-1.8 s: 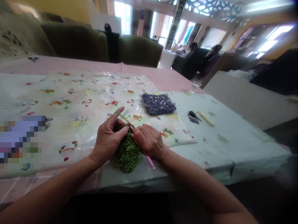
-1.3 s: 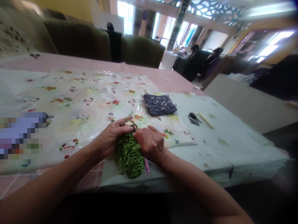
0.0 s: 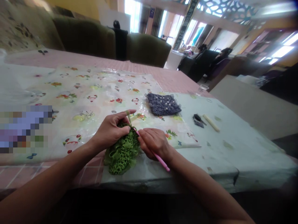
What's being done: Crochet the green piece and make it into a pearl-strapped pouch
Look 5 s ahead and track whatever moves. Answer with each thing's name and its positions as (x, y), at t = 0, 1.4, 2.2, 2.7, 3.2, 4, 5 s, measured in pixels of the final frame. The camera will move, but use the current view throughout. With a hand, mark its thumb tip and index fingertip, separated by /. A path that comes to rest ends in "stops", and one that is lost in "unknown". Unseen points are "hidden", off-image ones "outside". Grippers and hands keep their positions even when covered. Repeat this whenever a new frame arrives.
green crochet piece: (122, 152) (123, 154) (125, 154) (126, 153) (128, 152) (128, 155) (125, 158)
pink crochet hook: (151, 149) (158, 132) (154, 134) (158, 127) (158, 127) (162, 135) (164, 135)
left hand: (131, 128)/(135, 125) (131, 136)/(142, 131) (130, 136)/(142, 130) (134, 135)/(142, 121) (137, 131)/(141, 117) (135, 135)/(144, 122) (135, 142)/(140, 142)
right hand: (140, 137)/(137, 136) (143, 131)/(145, 141) (141, 137)/(148, 141) (146, 128)/(146, 137) (147, 126)/(144, 134) (146, 134)/(148, 142) (146, 141)/(156, 147)

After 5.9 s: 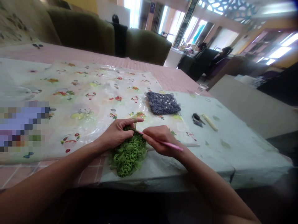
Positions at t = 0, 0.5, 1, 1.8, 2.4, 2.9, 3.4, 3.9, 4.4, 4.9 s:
pink crochet hook: (159, 141) (151, 154) (152, 148) (150, 157) (157, 139) (172, 140) (173, 141) (170, 141) (163, 142) (156, 147)
left hand: (133, 133)/(142, 130) (136, 129)/(142, 116) (136, 130)/(141, 114) (137, 128)/(141, 112) (135, 126)/(138, 110) (135, 126)/(139, 112) (135, 126)/(137, 109) (136, 127)/(139, 110) (136, 128)/(139, 110) (135, 127)/(137, 110)
right hand: (143, 136)/(147, 143) (142, 137)/(142, 135) (142, 140)/(141, 138) (142, 139)/(138, 133) (146, 127)/(141, 137) (155, 129)/(150, 130) (159, 130)/(153, 138) (156, 129)/(151, 137) (148, 133)/(143, 135) (143, 135)/(138, 136)

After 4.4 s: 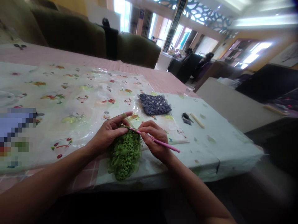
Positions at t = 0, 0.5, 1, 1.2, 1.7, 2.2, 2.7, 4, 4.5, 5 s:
green crochet piece: (125, 155) (125, 155) (125, 153) (125, 155) (125, 154) (126, 159) (123, 156) (122, 161) (122, 165) (125, 164)
pink crochet hook: (156, 141) (150, 146) (144, 147) (143, 150) (137, 156) (147, 160) (139, 159) (146, 165) (155, 153) (159, 133)
left hand: (130, 129)/(132, 112) (129, 128)/(130, 111) (125, 127)/(132, 117) (127, 128)/(135, 121) (133, 128)/(129, 114) (130, 131)/(133, 116) (132, 129)/(128, 110) (132, 134)/(134, 118) (131, 141)/(133, 142) (134, 140)/(141, 129)
right hand: (141, 133)/(137, 135) (137, 135)/(133, 136) (132, 133)/(130, 136) (131, 133)/(130, 136) (131, 132)/(132, 134) (133, 140)/(132, 135) (132, 133)/(133, 136) (135, 143)/(135, 140) (139, 143)/(144, 148) (143, 133)/(145, 142)

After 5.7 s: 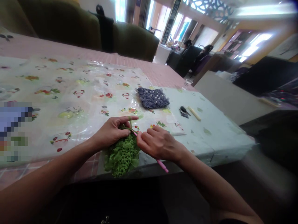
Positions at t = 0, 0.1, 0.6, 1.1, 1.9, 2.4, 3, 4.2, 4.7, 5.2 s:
green crochet piece: (122, 155) (123, 152) (125, 154) (122, 152) (122, 158) (122, 157) (118, 153) (120, 147) (114, 147) (115, 151)
pink crochet hook: (155, 157) (153, 157) (156, 132) (154, 132) (149, 140) (146, 138) (145, 141) (135, 144) (144, 139) (156, 134)
left hand: (130, 132)/(133, 132) (128, 131)/(132, 132) (134, 131)/(139, 119) (131, 123)/(135, 111) (135, 129)/(138, 113) (133, 128)/(135, 112) (131, 126)/(133, 107) (128, 123)/(131, 108) (123, 123)/(130, 106) (127, 128)/(135, 114)
right hand: (142, 138)/(138, 139) (141, 140)/(140, 143) (142, 128)/(141, 135) (144, 125)/(140, 130) (136, 131)/(135, 135) (133, 130)/(132, 131) (130, 126)/(131, 129) (122, 122)/(126, 125) (132, 134)/(131, 134) (141, 129)/(142, 138)

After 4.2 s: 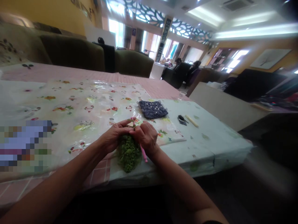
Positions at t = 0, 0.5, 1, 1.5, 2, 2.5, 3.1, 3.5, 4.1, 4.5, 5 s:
green crochet piece: (129, 152) (125, 152) (127, 156) (128, 161) (129, 162) (134, 149) (132, 140) (130, 146) (125, 151) (124, 151) (127, 157)
pink crochet hook: (142, 149) (150, 144) (160, 138) (154, 145) (150, 136) (155, 126) (153, 127) (153, 133) (146, 139) (141, 143) (146, 142)
left hand: (136, 131)/(137, 119) (132, 131)/(136, 117) (135, 135)/(140, 123) (140, 142)/(146, 133) (140, 143)/(139, 143) (137, 131)/(139, 132) (133, 126)/(134, 123) (134, 128)/(137, 121) (132, 129)/(128, 104) (132, 129)/(127, 104) (136, 131)/(131, 111)
right hand: (131, 131)/(134, 133) (140, 140)/(139, 140) (147, 135)/(148, 142) (141, 135)/(138, 133) (138, 128)/(138, 132) (142, 119)/(141, 124) (145, 119)/(143, 125) (144, 126)/(140, 128) (136, 132)/(135, 129) (134, 130)/(133, 134) (135, 134)/(134, 134)

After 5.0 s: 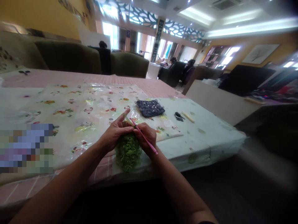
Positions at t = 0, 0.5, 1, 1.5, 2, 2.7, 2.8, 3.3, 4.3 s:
pink crochet hook: (145, 138) (141, 143) (150, 141) (152, 139) (159, 132) (204, 118) (192, 121) (157, 134) (157, 130)
left hand: (134, 127)/(130, 110) (133, 126)/(127, 108) (131, 129)/(135, 113) (137, 135)/(141, 121) (137, 136)/(135, 136) (133, 129)/(132, 129) (136, 131)/(135, 128) (140, 136)/(138, 136) (140, 136)/(135, 138)
right hand: (134, 130)/(133, 131) (134, 126)/(136, 133) (139, 135)/(138, 137) (140, 131)/(141, 135) (150, 125)/(146, 119) (202, 108)/(198, 107) (187, 111)/(183, 109) (144, 129)/(145, 135) (142, 124)/(142, 126)

